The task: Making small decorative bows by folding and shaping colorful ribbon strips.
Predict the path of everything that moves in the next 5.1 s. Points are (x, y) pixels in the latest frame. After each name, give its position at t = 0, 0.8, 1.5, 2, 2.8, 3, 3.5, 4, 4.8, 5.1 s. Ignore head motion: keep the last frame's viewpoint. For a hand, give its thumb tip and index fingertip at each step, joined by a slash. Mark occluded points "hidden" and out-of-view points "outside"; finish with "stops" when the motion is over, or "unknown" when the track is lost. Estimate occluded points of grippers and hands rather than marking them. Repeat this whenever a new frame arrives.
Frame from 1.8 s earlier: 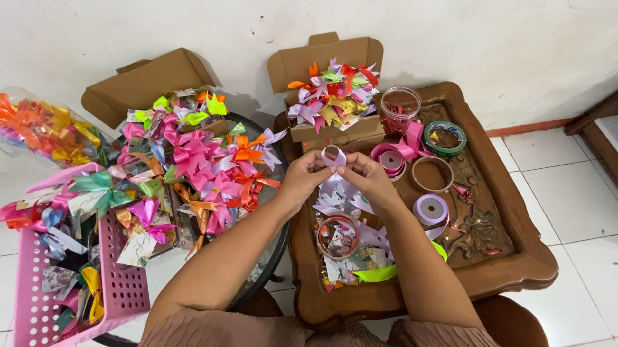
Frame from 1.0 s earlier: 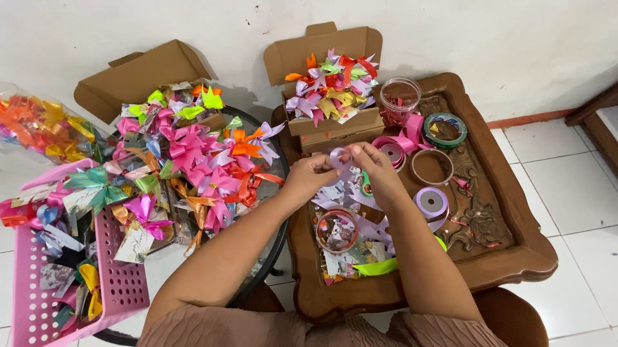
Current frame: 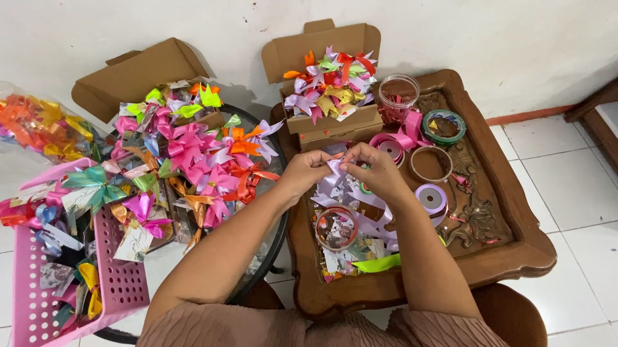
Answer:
lavender ribbon bow: (335, 168) (335, 159) (329, 149) (330, 150) (330, 150) (331, 151) (331, 151) (330, 159) stops
left hand: (335, 169)/(338, 164) (335, 161)/(333, 160) (326, 151)/(325, 149) (325, 151)/(326, 149) (326, 153)/(326, 151) (326, 153)/(327, 152) (325, 155)/(326, 153) (328, 163)/(330, 160) (328, 164)/(331, 155) (320, 157)/(323, 154)
right hand: (343, 171)/(345, 162) (345, 166)/(346, 148) (370, 167)/(361, 163) (364, 166)/(359, 163) (362, 170)/(361, 166) (360, 169)/(362, 161) (353, 154)/(352, 151) (338, 156)/(336, 150) stops

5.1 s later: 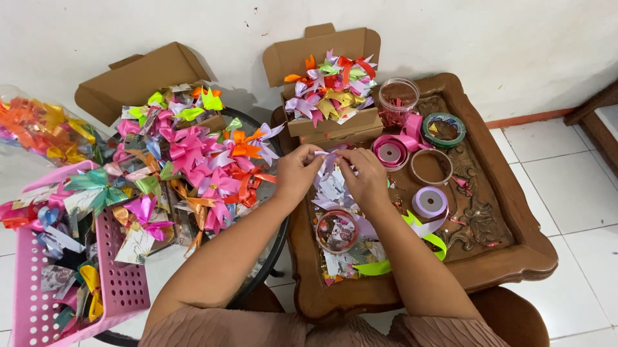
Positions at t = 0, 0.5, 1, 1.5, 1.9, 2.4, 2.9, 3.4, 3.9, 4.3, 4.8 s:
lavender ribbon bow: (326, 157) (320, 157) (320, 155) (330, 159) (346, 171) (337, 171) (338, 173) (333, 168) (334, 165) (330, 164) (328, 163)
left hand: (320, 159)/(323, 156) (315, 152)/(319, 148) (318, 147)/(319, 143) (327, 153)/(326, 148) (335, 171)/(335, 166) (337, 169)/(336, 169) (334, 175)/(332, 173) (333, 170)/(335, 163) (330, 168)/(333, 161) (328, 167)/(331, 160) (325, 163)/(328, 156)
right hand: (338, 158)/(335, 155) (322, 168)/(322, 168) (320, 166)/(320, 162) (325, 168)/(326, 165) (338, 165)/(340, 164) (339, 165)/(338, 162) (341, 162)/(338, 162) (341, 161)/(336, 154) (333, 168)/(332, 153) (332, 166)/(333, 160) (329, 163)/(331, 159)

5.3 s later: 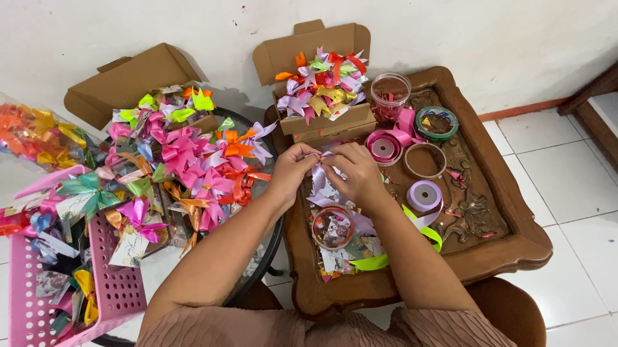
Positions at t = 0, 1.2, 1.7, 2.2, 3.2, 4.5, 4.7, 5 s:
lavender ribbon bow: (321, 164) (330, 155) (327, 153) (321, 151) (317, 150) (323, 143) (282, 158) (243, 183)
left hand: (316, 160)/(320, 155) (332, 162)/(329, 153) (324, 155)/(323, 153) (316, 147)/(316, 145) (307, 143)/(306, 139) (337, 198)/(338, 186) (336, 198)/(330, 187) (329, 190)/(328, 177)
right hand: (325, 163)/(324, 162) (333, 155)/(337, 140) (336, 158)/(336, 143) (321, 164)/(327, 144) (325, 168)/(332, 142) (337, 145)/(339, 136) (295, 154)/(294, 148) (259, 163)/(255, 148)

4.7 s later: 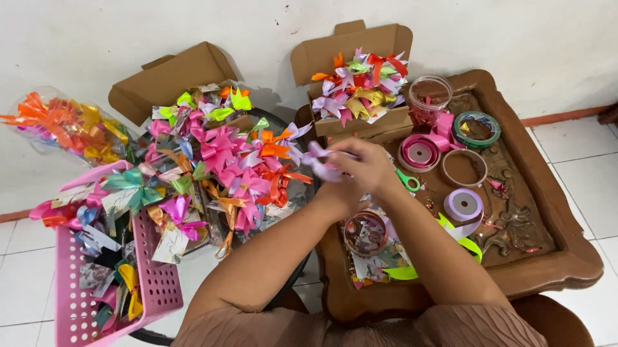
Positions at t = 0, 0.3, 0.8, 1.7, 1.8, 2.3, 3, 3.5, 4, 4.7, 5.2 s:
lavender ribbon bow: (320, 161) (279, 185) stops
lavender ribbon strip: hidden hidden (400, 212) (391, 202) (385, 181) (365, 161) (370, 147) (366, 164) stops
lavender ribbon strip: hidden hidden hidden (405, 236) (405, 236) (405, 236) (405, 236) (405, 236) (410, 203) (396, 146) (403, 173)
left hand: (367, 202)/(359, 191) (360, 194)/(358, 181) (357, 180)/(358, 168) (362, 178)/(361, 177) (364, 178)/(362, 175) (377, 183)/(374, 179) (350, 158)/(360, 146) (357, 171)/(369, 158) (356, 171)/(368, 160) (354, 168)/(368, 152) (352, 170)/(367, 155)
right hand: (332, 157)/(330, 151) (293, 166)/(289, 150) (290, 190)/(284, 186) (398, 206)/(394, 195) (389, 190)/(382, 172) (361, 152)/(367, 128) (420, 154)/(412, 137) (384, 213)/(403, 214) (396, 192)/(393, 190) (393, 141)/(400, 145) (409, 248)/(414, 234)

